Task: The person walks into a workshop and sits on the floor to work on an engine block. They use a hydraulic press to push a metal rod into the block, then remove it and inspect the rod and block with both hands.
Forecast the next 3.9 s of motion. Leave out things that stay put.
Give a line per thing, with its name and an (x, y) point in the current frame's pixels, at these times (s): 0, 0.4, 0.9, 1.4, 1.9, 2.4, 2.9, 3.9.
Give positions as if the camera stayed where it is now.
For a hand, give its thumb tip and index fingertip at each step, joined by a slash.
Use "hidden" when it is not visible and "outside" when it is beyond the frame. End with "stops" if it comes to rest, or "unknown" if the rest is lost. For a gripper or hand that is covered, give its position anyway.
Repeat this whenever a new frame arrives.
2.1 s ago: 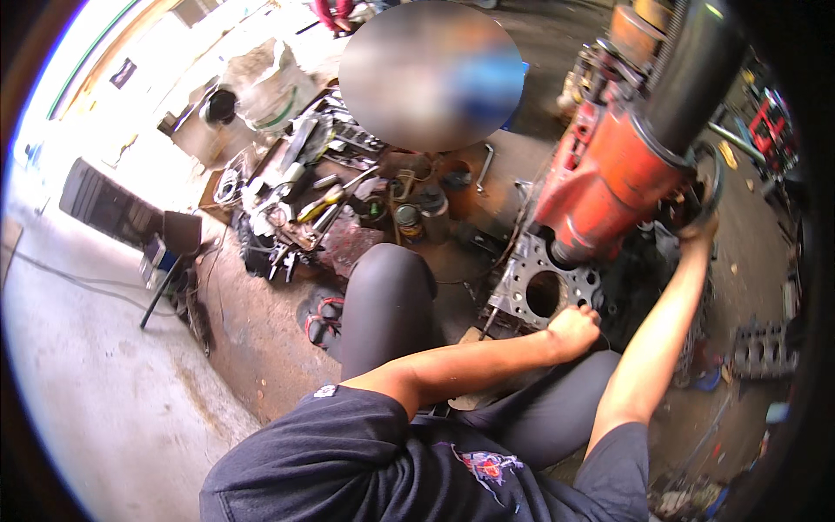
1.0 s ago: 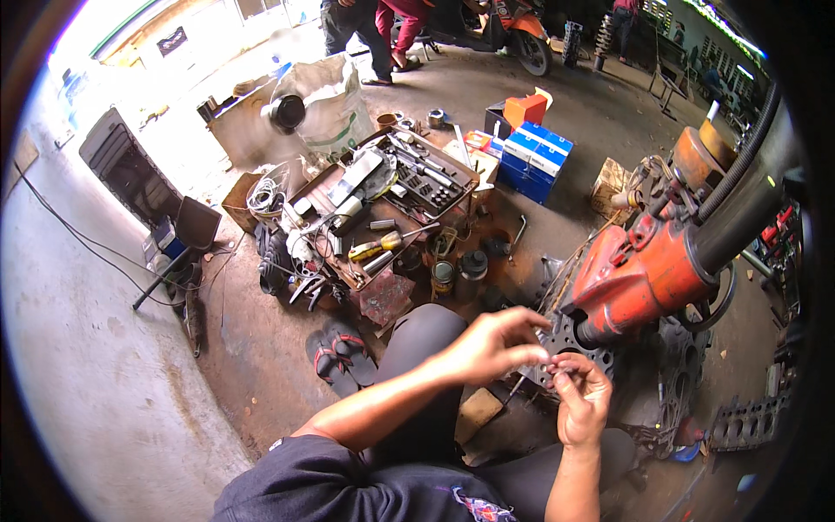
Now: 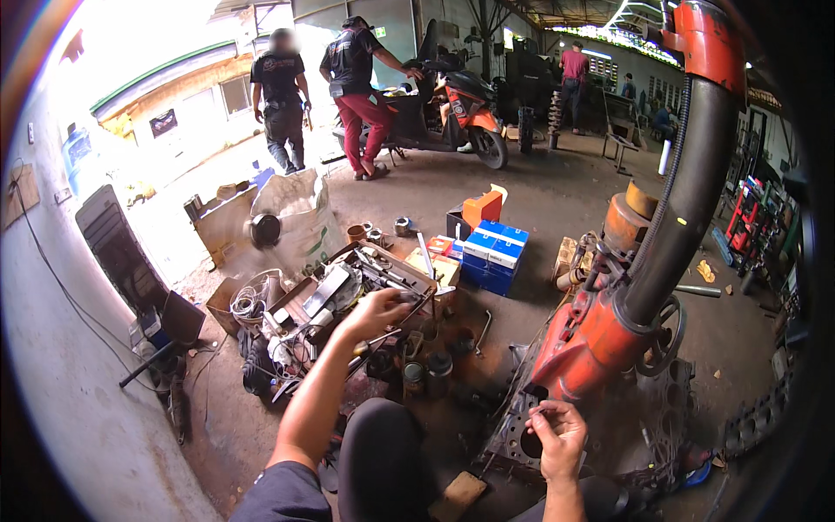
cylindrical steel tool holder: (406, 298) (548, 412) (550, 414) (553, 413) (550, 415) (544, 416) (544, 417) (520, 383)
left hand: (409, 311)/(409, 302) (542, 426)/(554, 411) (550, 422)/(557, 415) (550, 421)/(557, 418) (550, 420)/(555, 419) (545, 426)/(553, 419) (546, 426)/(551, 421) (521, 363)/(537, 378)
right hand: (536, 416)/(543, 406) (578, 407)/(588, 397) (566, 409)/(574, 402) (570, 411)/(572, 407) (565, 413)/(563, 410) (562, 414)/(558, 413) (564, 412)/(562, 413) (611, 435)/(616, 429)

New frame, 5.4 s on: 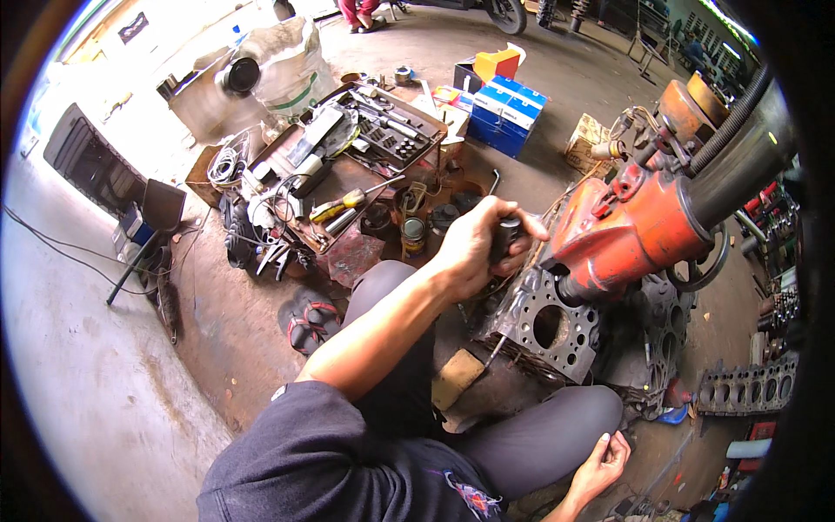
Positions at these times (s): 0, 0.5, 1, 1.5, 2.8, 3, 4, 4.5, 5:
cylindrical steel tool holder: (505, 238) (287, 189) (282, 181) (290, 177) (480, 392) (475, 401) (442, 400) stops
thin metal hex key: hidden (609, 441) (605, 444) hidden (530, 418) (497, 429) (454, 404) stops
left hand: (504, 202)/(534, 237) (308, 188)/(297, 198) (297, 198)/(280, 195) (300, 180)/(284, 174) (489, 370)/(512, 394) (485, 383)/(506, 406) (444, 376)/(442, 397) stops
right hand: (609, 438)/(608, 439) (607, 429)/(609, 435) (604, 431)/(608, 437) (605, 431)/(613, 436) (525, 429)/(536, 411) (500, 437)/(501, 427) (460, 409)/(451, 409) (461, 409)/(457, 408) (459, 411)/(459, 407)

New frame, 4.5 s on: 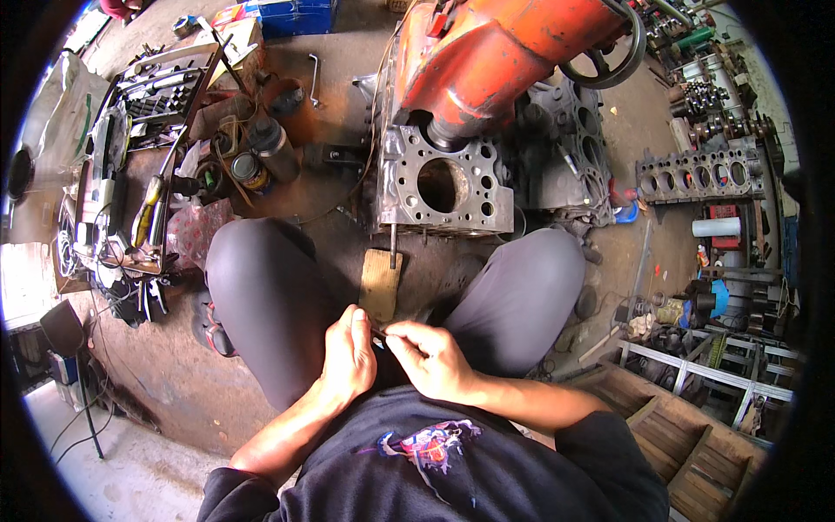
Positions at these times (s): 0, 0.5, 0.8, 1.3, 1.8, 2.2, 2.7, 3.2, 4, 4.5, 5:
cylindrical steel tool holder: (374, 338) (372, 337) (375, 337) (356, 326) (362, 328) (362, 335) (367, 336) (370, 334) (357, 326) stops
left hand: (359, 310)/(368, 332) (361, 310)/(368, 333) (361, 306)/(372, 330) (344, 293)/(381, 311) (348, 300)/(376, 321) (345, 313)/(366, 331) (353, 311)/(370, 333) (352, 303)/(375, 325) (343, 297)/(371, 312) stops

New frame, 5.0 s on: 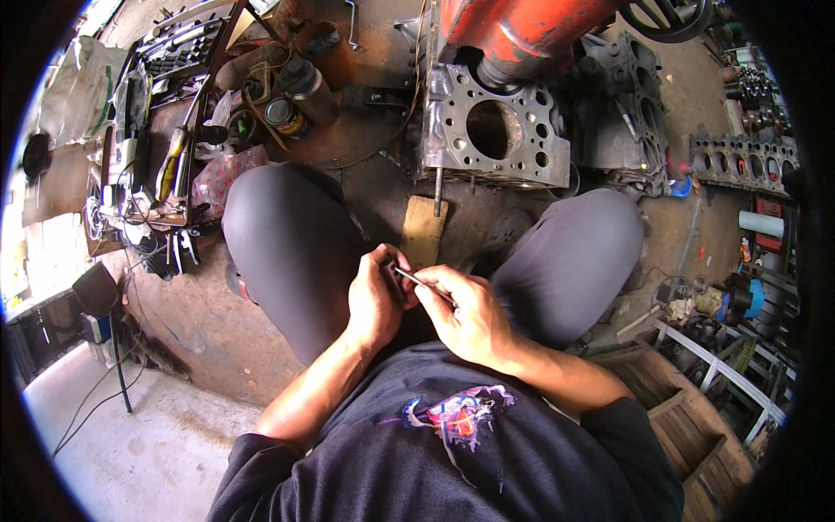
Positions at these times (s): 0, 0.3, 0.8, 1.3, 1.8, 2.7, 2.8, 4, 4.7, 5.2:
cylindrical steel tool holder: (393, 279) (407, 295) (420, 290) (422, 288) (420, 292) (414, 306) (414, 304) hidden hidden (338, 301)
thin metal hex key: (423, 283) (418, 297) (435, 288) (436, 285) (430, 283) (423, 306) (423, 305) (600, 293) (594, 308) (473, 288)
brown and blue cardboard piece: (424, 228) (424, 228) (424, 228) (424, 228) (424, 228) (424, 228) (424, 228) (424, 228) (425, 252) (427, 271)
left hand: (377, 247)/(403, 262) (393, 268)/(405, 285) (414, 279)/(414, 298) (416, 280)/(414, 297) (409, 261)/(420, 278) (404, 277)/(405, 297) (404, 275)/(404, 295) (403, 223)/(404, 214) (405, 228)/(406, 222) (373, 293)/(356, 308)
right hand: (422, 289)/(418, 279) (422, 303)/(423, 295) (431, 297)/(433, 302) (434, 294)/(435, 301) (441, 281)/(439, 289) (424, 317)/(424, 313) (424, 314)/(425, 312) (587, 310)/(602, 275) (570, 323)/(584, 302) (478, 321)/(470, 296)

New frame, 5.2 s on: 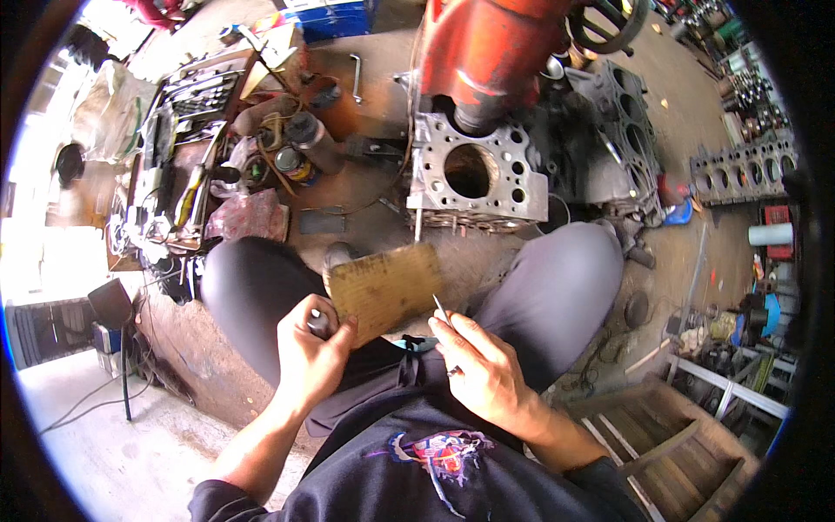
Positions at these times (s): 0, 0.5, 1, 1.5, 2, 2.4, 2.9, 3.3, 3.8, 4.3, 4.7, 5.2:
cylindrical steel tool holder: (320, 322) (270, 235) (204, 224) (166, 217) (339, 111) (423, 137) (434, 144) (372, 118) hidden hidden hidden hidden
thin metal hex key: (445, 317) (500, 242) (514, 121) (514, 118) (514, 112) (513, 110) (517, 113) (592, 200) (650, 301) (636, 297) (632, 299) hidden
brown and blue cardboard piece: (385, 291) (408, 214) (468, 125) (466, 117) (457, 113) (455, 113) (460, 115) (475, 118) stops
short dark metal sleeve: hidden hidden hidden hidden (368, 80) (443, 126) (451, 128) stops
steel vernier caliper: hidden hidden hidden hidden hidden hidden hidden hidden (194, 74) (194, 74) (185, 76) (321, 115)
left hand: (352, 318)/(335, 329) (299, 217)/(288, 238) (199, 216)/(187, 216) (190, 210)/(181, 219) (376, 103)/(355, 110) (449, 137)/(432, 133) (449, 147)/(437, 137) (401, 119)/(375, 118) (197, 86)/(176, 96) (206, 90)/(198, 95) (196, 82)/(189, 91) (302, 64)/(293, 73)
right hand: (452, 350)/(441, 324) (471, 225)/(474, 209) (492, 137)/(509, 142) (481, 126)/(504, 128) (478, 118)/(497, 126) (475, 119)/(494, 126) (480, 121)/(502, 123) (601, 159)/(603, 146) (645, 293)/(643, 281) (616, 292)/(621, 284) (613, 294)/(619, 287) (501, 191)/(512, 172)

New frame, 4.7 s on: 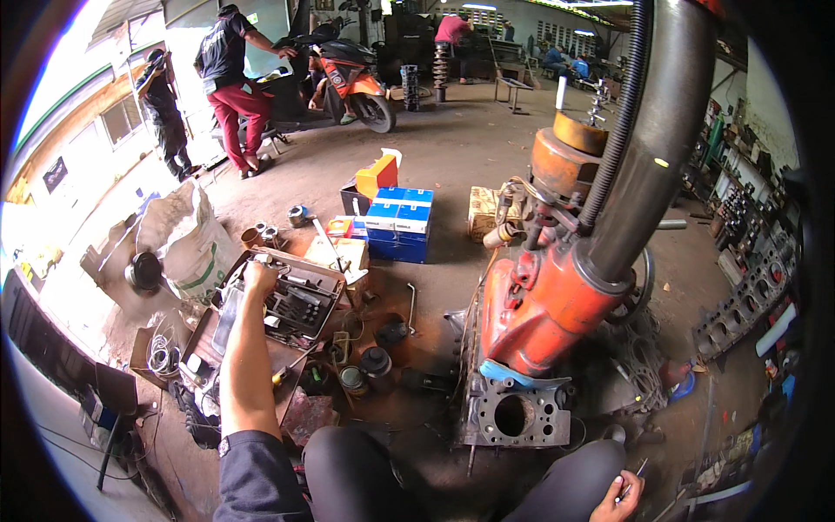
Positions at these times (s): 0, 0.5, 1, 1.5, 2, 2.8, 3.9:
cylindrical steel tool holder: hidden hidden hidden (526, 438) (524, 434) (532, 430) (538, 426)
thin metal hex key: (634, 479) hidden hidden hidden (565, 465) (543, 458) (572, 407)
steel vernier caliper: (274, 264) (415, 373) (536, 437) (551, 422) (564, 428) (564, 428) hidden
left hand: (280, 272)/(271, 276) (404, 326)/(393, 328) (543, 435)/(531, 427) (518, 382)/(559, 430) (510, 376)/(562, 418) (531, 408)/(542, 423) (511, 404)/(538, 417)
right hand: (619, 480)/(624, 474) (544, 439)/(550, 425) (525, 464)/(537, 459) (540, 445)/(552, 446) (563, 465)/(557, 454) (536, 461)/(530, 459) (559, 425)/(552, 435)

